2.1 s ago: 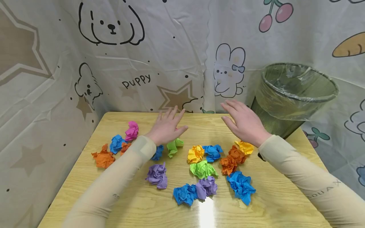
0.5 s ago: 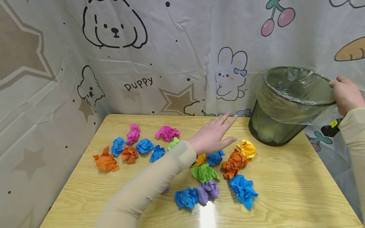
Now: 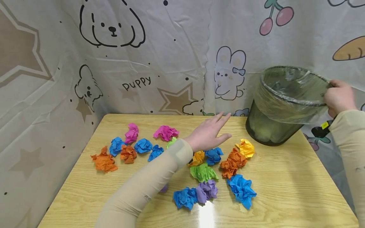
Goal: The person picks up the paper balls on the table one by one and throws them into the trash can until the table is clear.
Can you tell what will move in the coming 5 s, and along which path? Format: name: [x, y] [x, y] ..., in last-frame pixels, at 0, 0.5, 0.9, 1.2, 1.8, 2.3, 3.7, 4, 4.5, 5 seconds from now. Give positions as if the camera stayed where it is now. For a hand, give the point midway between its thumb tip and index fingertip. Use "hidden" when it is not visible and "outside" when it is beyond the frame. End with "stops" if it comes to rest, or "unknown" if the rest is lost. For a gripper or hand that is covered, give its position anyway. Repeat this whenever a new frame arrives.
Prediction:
dark mesh trash can with plastic liner: [274, 105] [260, 106] [249, 107] [236, 107] [215, 107] [207, 106] stops
left hand: [225, 123] [221, 113] [212, 99] [201, 92] [183, 84] [174, 84] [168, 85] [161, 107] [171, 122] [173, 127]

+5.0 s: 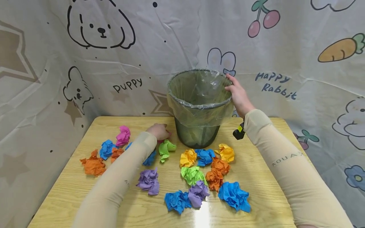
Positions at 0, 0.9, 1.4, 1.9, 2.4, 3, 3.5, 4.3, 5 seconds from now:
pink crumpled paper ball: [161, 137] [158, 128] [145, 96] [159, 74] [186, 76] [196, 88] [197, 90] [197, 133] [197, 133]
left hand: [166, 128] [154, 125] [142, 95] [157, 74] [181, 77] [190, 87] [192, 86] [196, 81] [182, 73]

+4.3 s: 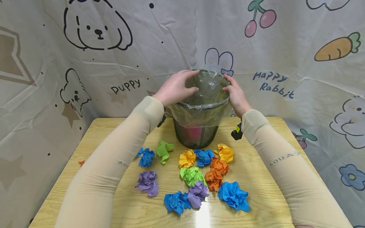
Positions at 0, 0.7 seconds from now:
left hand: [194, 81] [180, 74]

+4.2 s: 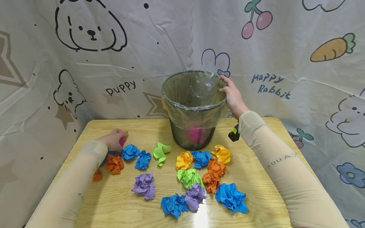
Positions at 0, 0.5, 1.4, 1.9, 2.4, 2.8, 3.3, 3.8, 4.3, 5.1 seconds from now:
pink crumpled paper ball: [122, 139] [123, 140] [121, 143] [120, 132] [128, 111] [140, 91] [161, 79] [185, 85] [185, 90] [189, 135]
left hand: [124, 140] [125, 142] [123, 140] [125, 129] [131, 107] [143, 87] [164, 74] [188, 82] [187, 87] [189, 84]

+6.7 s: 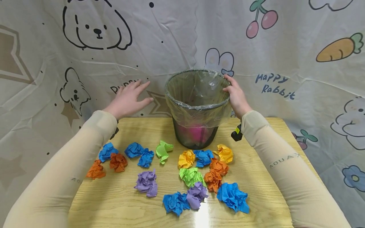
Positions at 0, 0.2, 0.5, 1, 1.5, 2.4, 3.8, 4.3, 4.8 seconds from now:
light green crumpled paper ball: [164, 151] [164, 151] [164, 151] [164, 151] [165, 154] [165, 152] [150, 123] [143, 94] [162, 79]
left hand: [149, 91] [153, 106] [162, 129] [170, 151] [170, 154] [167, 150] [152, 122] [148, 93] [167, 78]

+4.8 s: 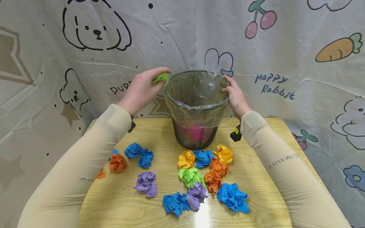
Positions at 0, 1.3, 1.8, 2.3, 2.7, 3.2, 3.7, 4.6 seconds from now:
light green crumpled paper ball: [161, 79] [193, 87] [193, 87] [185, 133] stops
left hand: [166, 78] [195, 85] [195, 86] [197, 84] [190, 84] [167, 82] [148, 89] [120, 124]

